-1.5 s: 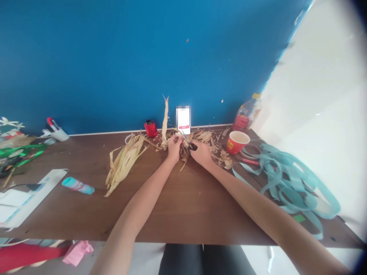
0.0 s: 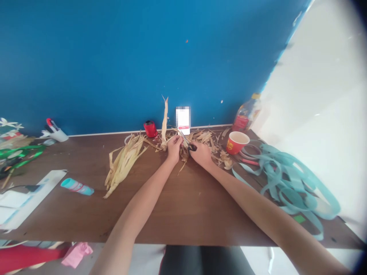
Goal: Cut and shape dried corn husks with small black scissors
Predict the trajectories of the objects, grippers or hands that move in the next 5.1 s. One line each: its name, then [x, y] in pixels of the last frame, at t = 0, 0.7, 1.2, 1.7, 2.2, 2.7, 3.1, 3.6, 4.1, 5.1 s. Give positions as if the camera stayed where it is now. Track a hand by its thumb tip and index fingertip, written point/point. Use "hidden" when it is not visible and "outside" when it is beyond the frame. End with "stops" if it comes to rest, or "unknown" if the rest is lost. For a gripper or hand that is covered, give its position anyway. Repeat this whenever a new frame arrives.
small black-handled scissors: [189, 144] [189, 144] [189, 144] [189, 144] [189, 144] [189, 145] [189, 145] [194, 143] [195, 142] [196, 140]
left hand: [183, 137]/[182, 138] [183, 137]/[181, 139] [183, 137]/[181, 139] [183, 137]/[182, 140] [184, 137]/[183, 138] [182, 137]/[181, 139] [181, 137]/[180, 140] [184, 136]/[183, 139] [187, 139]/[184, 140] [191, 141]/[189, 141]
right hand: [191, 150]/[189, 145] [191, 150]/[188, 146] [192, 150]/[188, 145] [191, 150]/[189, 145] [192, 150]/[189, 145] [192, 150]/[188, 146] [193, 150]/[189, 148] [193, 147]/[191, 143] [194, 145]/[193, 140] [194, 145]/[193, 136]

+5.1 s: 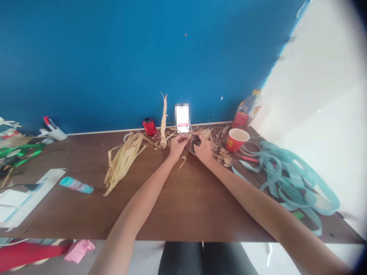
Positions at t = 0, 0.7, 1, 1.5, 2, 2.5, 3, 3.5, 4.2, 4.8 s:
small black-handled scissors: [196, 138] [197, 137] [192, 140] [190, 140] [189, 141] [189, 142] [189, 142] [189, 142] [193, 140] [197, 137]
left hand: [190, 139]/[188, 138] [189, 138]/[188, 137] [184, 135]/[182, 137] [184, 135]/[182, 138] [184, 135]/[182, 138] [183, 134]/[182, 136] [181, 134]/[182, 135] [179, 134]/[180, 135] [183, 135]/[182, 134] [185, 136]/[184, 137]
right hand: [193, 143]/[193, 134] [194, 142]/[194, 135] [191, 146]/[190, 140] [191, 147]/[188, 142] [192, 147]/[188, 143] [192, 147]/[188, 143] [192, 148]/[187, 143] [193, 148]/[188, 145] [192, 144]/[190, 140] [193, 141]/[194, 134]

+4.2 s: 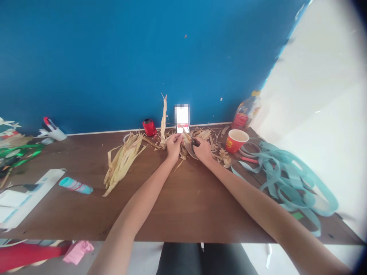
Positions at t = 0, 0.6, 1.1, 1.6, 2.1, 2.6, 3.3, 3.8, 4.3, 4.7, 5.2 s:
small black-handled scissors: [193, 141] [197, 138] [196, 139] [199, 138] [202, 136] [199, 138] [198, 137] [199, 137] [199, 137] [196, 139] [190, 142]
left hand: [183, 135]/[182, 135] [185, 137]/[184, 137] [190, 140]/[190, 138] [192, 142]/[193, 143] [192, 141]/[193, 142] [192, 140]/[191, 141] [192, 141]/[193, 143] [192, 142]/[192, 144] [190, 140]/[192, 145] [187, 137]/[188, 138] [183, 135]/[184, 137]
right hand: [192, 145]/[190, 140] [193, 142]/[193, 135] [194, 143]/[193, 134] [195, 140]/[197, 134] [196, 139]/[199, 133] [195, 141]/[198, 132] [196, 142]/[197, 133] [196, 141]/[198, 132] [195, 141]/[197, 132] [193, 142]/[193, 137] [193, 147]/[189, 143]

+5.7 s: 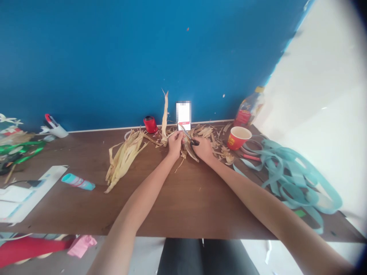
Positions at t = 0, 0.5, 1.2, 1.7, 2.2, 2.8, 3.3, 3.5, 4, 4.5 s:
small black-handled scissors: [191, 139] [191, 140] [196, 137] [193, 138] [192, 138] [190, 139] [190, 139] [190, 140] [192, 139] [198, 136]
right hand: [193, 145]/[189, 141] [194, 145]/[189, 141] [195, 141]/[193, 134] [194, 144]/[190, 138] [193, 144]/[190, 139] [193, 145]/[188, 139] [193, 146]/[188, 140] [193, 146]/[188, 140] [194, 144]/[189, 139] [194, 139]/[194, 133]

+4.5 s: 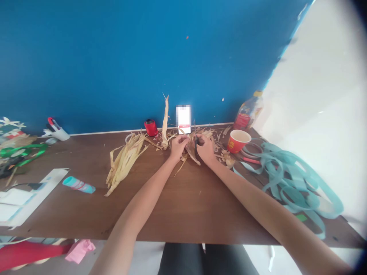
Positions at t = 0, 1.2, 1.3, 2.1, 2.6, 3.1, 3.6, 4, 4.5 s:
left hand: [189, 139]/[188, 138] [194, 142]/[194, 143] [194, 143]/[194, 143] [193, 144]/[196, 144] [191, 143]/[194, 141] [190, 143]/[192, 142] [192, 144]/[195, 144] [190, 142]/[193, 145] [190, 143]/[192, 146]
right hand: [194, 142]/[194, 136] [198, 139]/[203, 129] [198, 140]/[203, 128] [197, 140]/[202, 128] [196, 140]/[200, 130] [195, 143]/[197, 130] stops

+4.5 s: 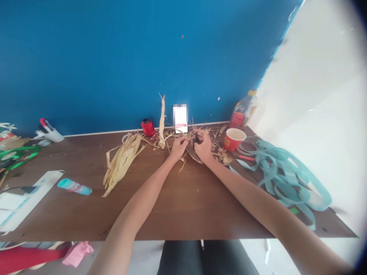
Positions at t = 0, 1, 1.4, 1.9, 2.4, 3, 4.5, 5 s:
left hand: [187, 142]/[189, 145] [187, 140]/[184, 147] [187, 139]/[187, 146] [187, 136]/[187, 145] [189, 138]/[189, 141] [188, 139]/[189, 138] [188, 139]/[187, 138] [189, 140]/[188, 135]

